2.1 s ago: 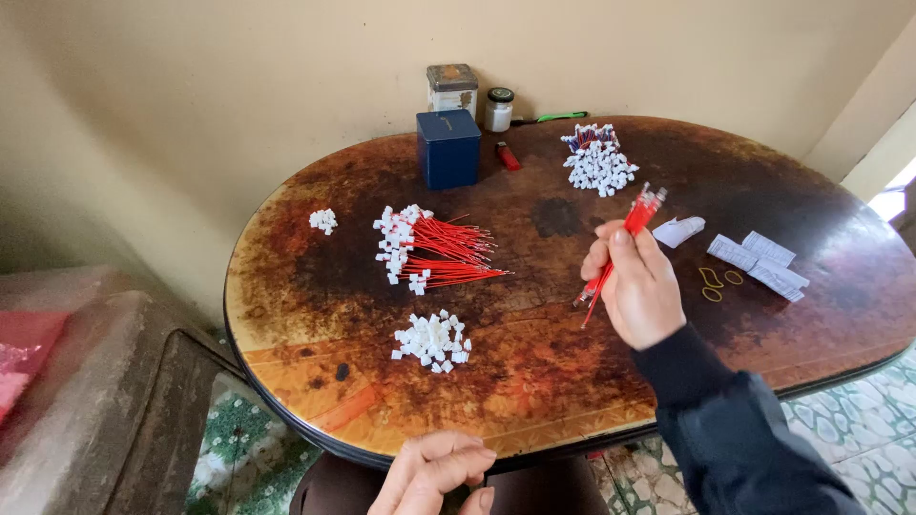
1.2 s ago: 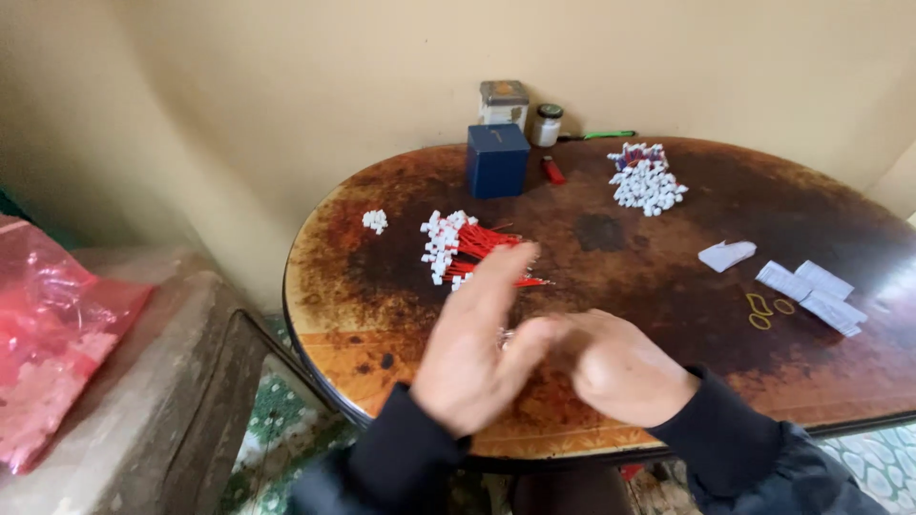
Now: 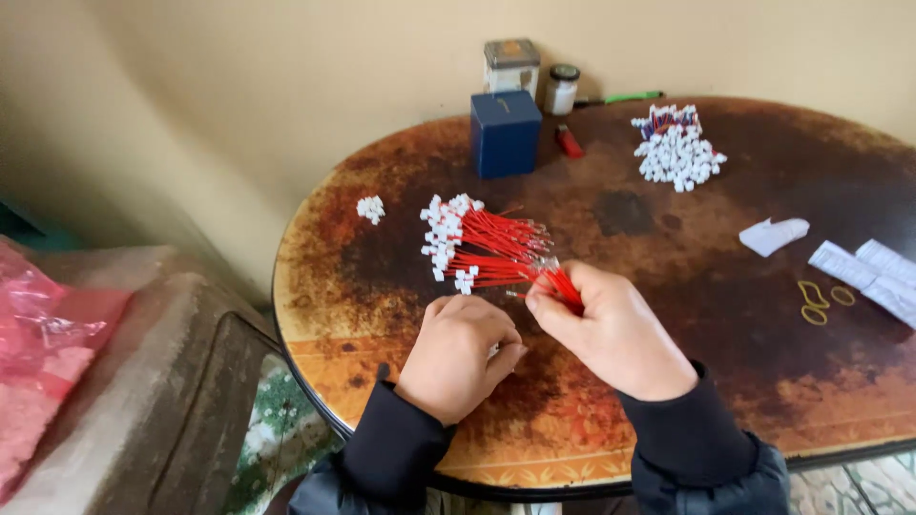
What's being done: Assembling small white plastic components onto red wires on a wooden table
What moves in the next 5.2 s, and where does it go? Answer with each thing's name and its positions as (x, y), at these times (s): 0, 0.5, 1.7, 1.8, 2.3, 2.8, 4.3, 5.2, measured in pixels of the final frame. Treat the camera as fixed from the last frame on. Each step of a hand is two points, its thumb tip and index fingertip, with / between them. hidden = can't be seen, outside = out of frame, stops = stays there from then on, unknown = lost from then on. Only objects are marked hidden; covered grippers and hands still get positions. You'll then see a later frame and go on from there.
bundle of red wires: (563, 286) (542, 294) (533, 300) (533, 300) (523, 303) (521, 301) (537, 305) (575, 279)
small white plastic connector: hidden (476, 303) (482, 308) (481, 308) (480, 305) (486, 302) hidden (529, 311)
single red wire: hidden (500, 307) (500, 313) (500, 313) hidden hidden hidden (568, 338)
left hand: (518, 350)/(515, 349) (467, 291)/(483, 297) (471, 296)/(485, 303) (472, 296)/(486, 304) (470, 294)/(483, 303) (473, 291)/(486, 299) (501, 305)/(506, 311) (518, 331)/(518, 327)
right hand: (533, 301)/(543, 309) (513, 306)/(518, 323) (510, 308)/(530, 332) (509, 308)/(524, 331) (507, 308)/(537, 330) (504, 302)/(511, 317) (518, 313)/(520, 311) (567, 283)/(568, 284)

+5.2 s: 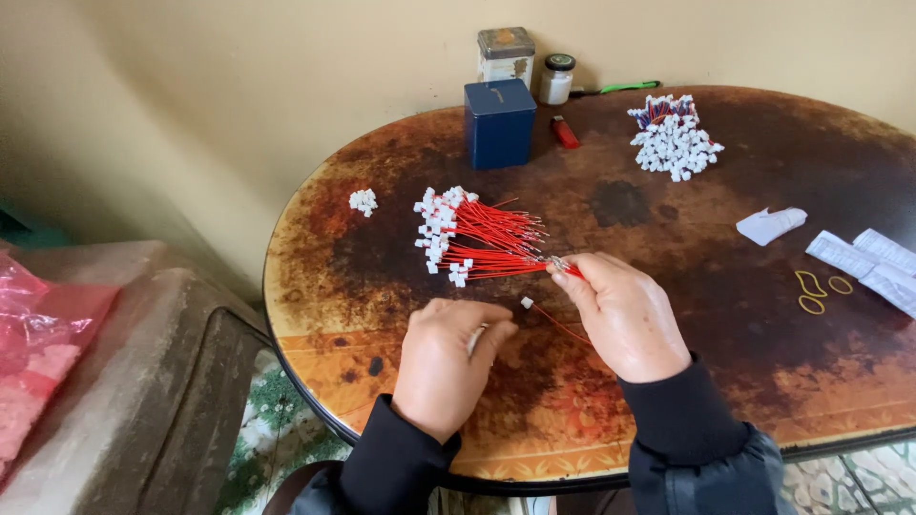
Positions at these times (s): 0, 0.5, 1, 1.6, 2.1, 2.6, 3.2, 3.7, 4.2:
bundle of red wires: (568, 269) (552, 293) (547, 300) (535, 307) (520, 312) (564, 293) (581, 268) (543, 300) (539, 306)
small white plastic connector: hidden hidden (488, 309) (490, 312) (509, 306) (526, 300) (516, 332) stops
single red wire: hidden (505, 297) (504, 309) (503, 316) (529, 317) (552, 318) (559, 343) hidden hidden
left hand: (510, 322)/(511, 318) (480, 295)/(496, 294) (478, 294)/(502, 298) (483, 297)/(501, 303) (487, 298)/(501, 306) (498, 350)/(498, 339) (501, 361)/(503, 358) (480, 312)/(488, 313) (501, 316)/(502, 326)
right hand: (560, 273)/(562, 274) (517, 295)/(511, 295) (519, 310)/(518, 308) (516, 311)/(516, 313) (506, 317)/(506, 313) (547, 298)/(553, 293) (572, 270)/(563, 272) (528, 306)/(531, 319) (518, 316)/(523, 324)

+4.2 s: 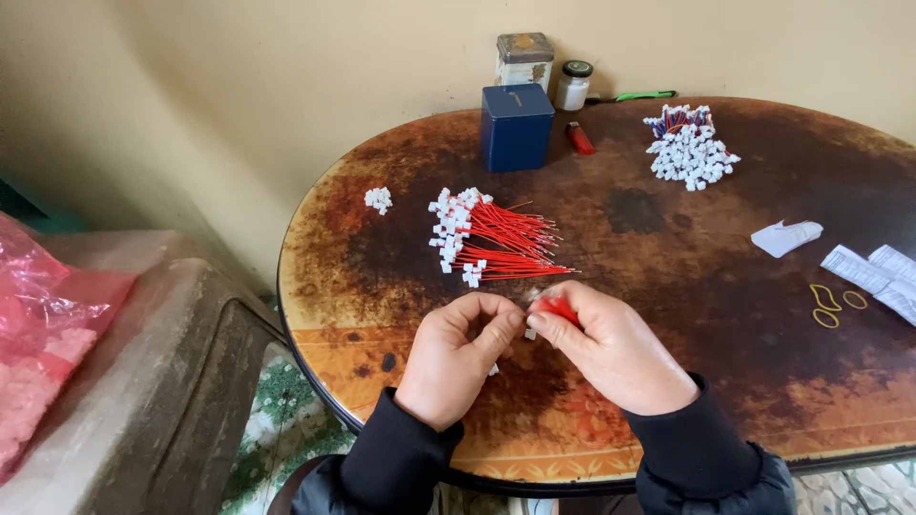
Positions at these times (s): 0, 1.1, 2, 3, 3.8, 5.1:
bundle of red wires: (555, 308) (569, 301) (558, 311) (562, 312) (559, 313) (573, 299)
small white plastic connector: hidden (507, 306) (512, 317) (513, 314) (513, 314) (526, 306)
left hand: (518, 315)/(518, 326) (509, 317)/(514, 296) (520, 326)/(520, 312) (506, 320)/(513, 305) (509, 314)/(514, 304) (520, 305)/(527, 295)
right hand: (534, 317)/(539, 325) (543, 310)/(548, 324) (541, 318)/(562, 330) (536, 319)/(556, 337) (543, 321)/(547, 320) (553, 305)/(560, 307)

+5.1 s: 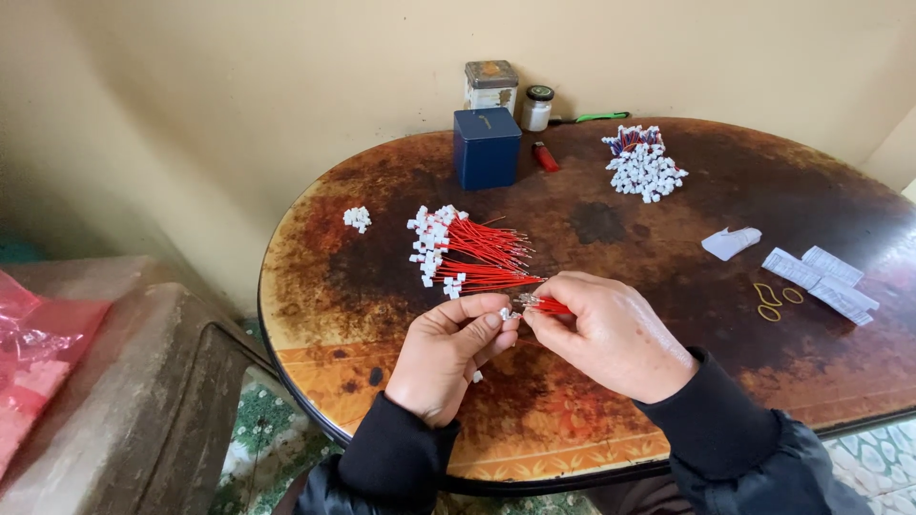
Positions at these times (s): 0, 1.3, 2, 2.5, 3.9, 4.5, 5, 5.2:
bundle of red wires: (548, 305) (557, 317) (572, 291) (572, 289) (551, 322) (572, 307) (568, 312) (568, 313)
left hand: (500, 313)/(505, 303) (525, 317)/(530, 308) (489, 383)/(486, 375) (487, 358)/(486, 358) (522, 328)/(526, 324) (507, 323)/(513, 306) stops
right hand: (531, 311)/(536, 312) (550, 321)/(549, 323) (564, 293)/(558, 295) (563, 297)/(567, 298) (532, 333)/(545, 340) (549, 323)/(567, 339) stops

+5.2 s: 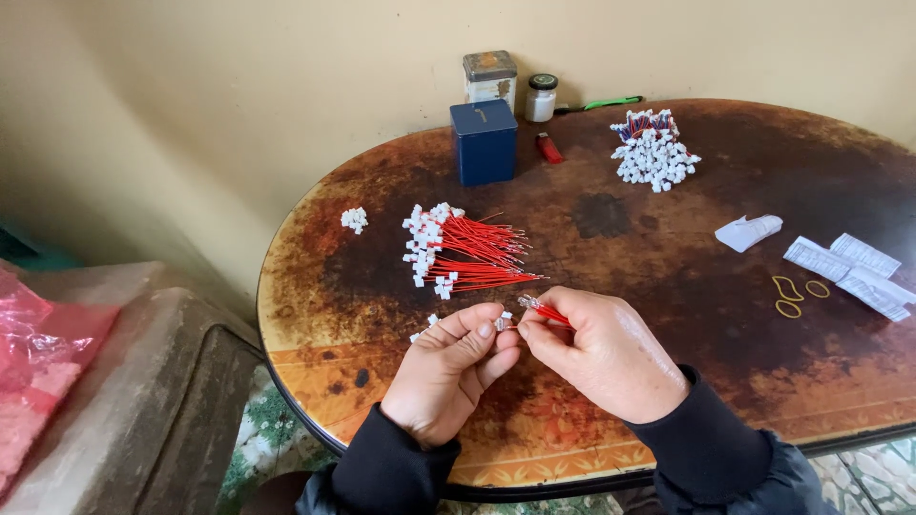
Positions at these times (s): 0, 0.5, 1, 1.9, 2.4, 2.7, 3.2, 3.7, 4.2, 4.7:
bundle of red wires: (548, 313) (530, 319) (527, 323) (550, 285) (551, 280) (535, 313) (529, 316) (529, 319) (548, 310) (542, 313)
single red wire: (517, 323) hidden hidden (539, 340) (539, 340) hidden hidden hidden hidden hidden
left hand: (488, 329)/(497, 312) (491, 326)/(500, 312) (497, 325)/(507, 316) (480, 344)/(481, 322) (463, 346)/(463, 348) (463, 346)/(461, 345) (473, 325)/(471, 325) (494, 323)/(500, 329) (476, 314)/(490, 307) (498, 325)/(508, 324)
right hand: (524, 327)/(543, 339) (524, 325)/(548, 338) (525, 332)/(531, 331) (545, 296)/(549, 302) (542, 287)/(541, 285) (514, 320)/(521, 338) (509, 328)/(539, 349) (509, 332)/(525, 349) (520, 321)/(524, 332) (518, 324)/(538, 342)

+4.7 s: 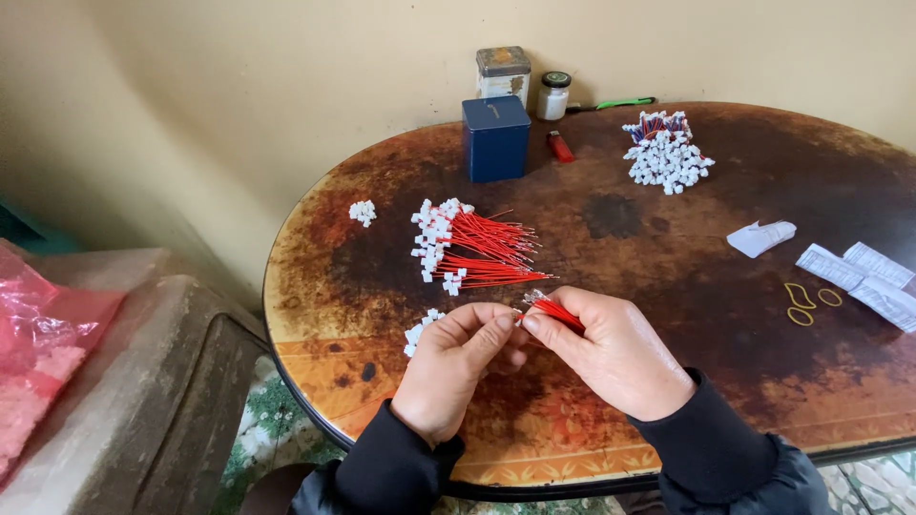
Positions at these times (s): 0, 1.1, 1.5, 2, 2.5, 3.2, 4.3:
bundle of red wires: (554, 310) (559, 302) (557, 305) (555, 311) (550, 313) (540, 320) (559, 285)
single red wire: hidden hidden hidden (522, 330) (523, 329) hidden (548, 339)
left hand: (509, 321)/(518, 320) (502, 331)/(513, 310) (505, 328)/(499, 293) (511, 336)/(506, 295) (504, 337)/(507, 295) (502, 339)/(509, 296) (481, 361)/(478, 332)
right hand: (529, 321)/(549, 340) (536, 316)/(539, 333) (534, 319)/(542, 331) (535, 324)/(565, 345) (536, 324)/(561, 339) (536, 326)/(559, 338) (556, 296)/(570, 301)

